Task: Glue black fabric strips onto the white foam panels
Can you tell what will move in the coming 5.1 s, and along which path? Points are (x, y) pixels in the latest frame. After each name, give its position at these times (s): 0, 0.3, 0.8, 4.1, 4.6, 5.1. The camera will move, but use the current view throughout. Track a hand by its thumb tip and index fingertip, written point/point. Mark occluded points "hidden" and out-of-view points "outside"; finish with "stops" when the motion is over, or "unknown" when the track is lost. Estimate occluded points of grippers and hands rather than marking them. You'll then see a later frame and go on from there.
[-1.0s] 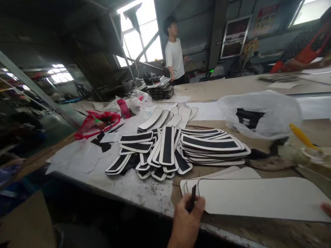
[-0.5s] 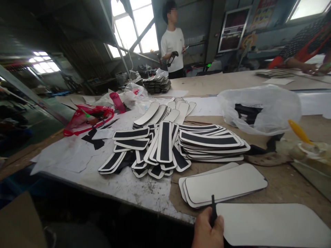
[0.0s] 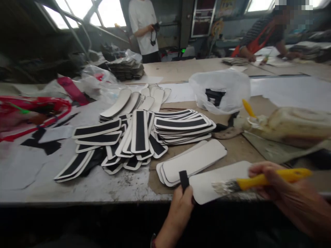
white foam panel: (222, 182) (225, 183) (226, 182) (226, 182) (226, 182) (233, 178)
black fabric strip: (184, 181) (186, 183) (186, 185) (289, 184) (254, 200) (225, 191)
yellow-handled glue brush: hidden (233, 188) (267, 182) (316, 190) (270, 193) (216, 177)
left hand: (194, 184)/(198, 191) (195, 186)/(195, 199) (195, 187)/(194, 197) unknown

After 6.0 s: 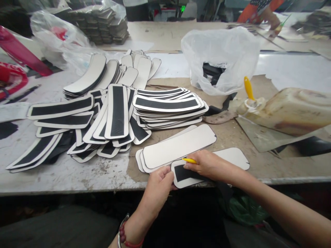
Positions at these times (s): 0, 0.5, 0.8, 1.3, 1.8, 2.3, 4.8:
white foam panel: (215, 164) (215, 165) (216, 166) (207, 171) (203, 170) (205, 171) (222, 181)
black fabric strip: (204, 175) (204, 175) (205, 176) (205, 174) (201, 169) (202, 170) (219, 178)
yellow-handled glue brush: (191, 161) (191, 161) (190, 162) (237, 169) (238, 157) (236, 157) hidden
left hand: (178, 172)/(182, 174) (178, 171)/(182, 173) (182, 172)/(180, 175) (179, 172)/(178, 173) (182, 174)/(176, 171) (186, 175)/(178, 171) (175, 176)/(178, 171)
right hand: (186, 166)/(191, 170) (186, 167)/(190, 171) (185, 167)/(190, 171) (226, 174)/(235, 179) (233, 162)/(235, 161) (232, 163)/(234, 162) unknown

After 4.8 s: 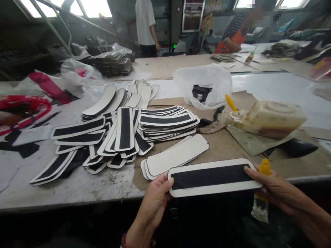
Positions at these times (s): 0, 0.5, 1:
white foam panel: (213, 178) (203, 179) (204, 182)
black fabric strip: (212, 177) (202, 179) (203, 182)
left hand: (175, 178)/(178, 175) (175, 180)/(174, 176) (168, 177)/(171, 175)

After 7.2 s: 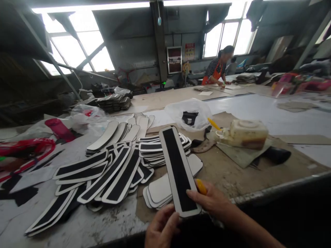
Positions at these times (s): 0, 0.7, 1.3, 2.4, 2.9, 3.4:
white foam panel: (178, 169) (190, 239) (189, 233) (190, 229) (191, 216) (111, 168)
black fabric strip: (178, 169) (190, 239) (189, 233) (190, 229) (191, 216) (111, 168)
yellow-handled glue brush: (205, 194) (219, 171) (207, 197) (213, 194) (209, 186) (207, 167)
left hand: (175, 212)/(170, 206) (199, 213)/(202, 218) (194, 209)/(198, 203) (194, 210)/(199, 202) (190, 214)/(198, 205) (116, 160)/(109, 158)
right hand: (187, 193)/(188, 199) (206, 174)/(207, 178) (202, 191)/(196, 187) (194, 181)/(201, 191) (191, 179)/(198, 192) (195, 162)/(196, 173)

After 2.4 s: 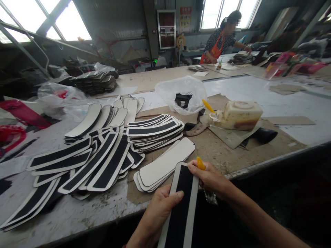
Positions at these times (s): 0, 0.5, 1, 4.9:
white foam panel: (180, 208) (184, 197) (93, 158) (102, 149)
black fabric strip: (180, 208) (184, 197) (93, 158) (102, 149)
yellow-handled glue brush: (204, 176) (201, 169) (200, 150) (209, 151)
left hand: (185, 192)/(190, 184) (181, 198)/(189, 188) (96, 147)/(88, 144) (153, 179)/(153, 184)
right hand: (186, 164)/(192, 174) (183, 163)/(189, 174) (188, 146)/(188, 156) (213, 148)/(206, 147)

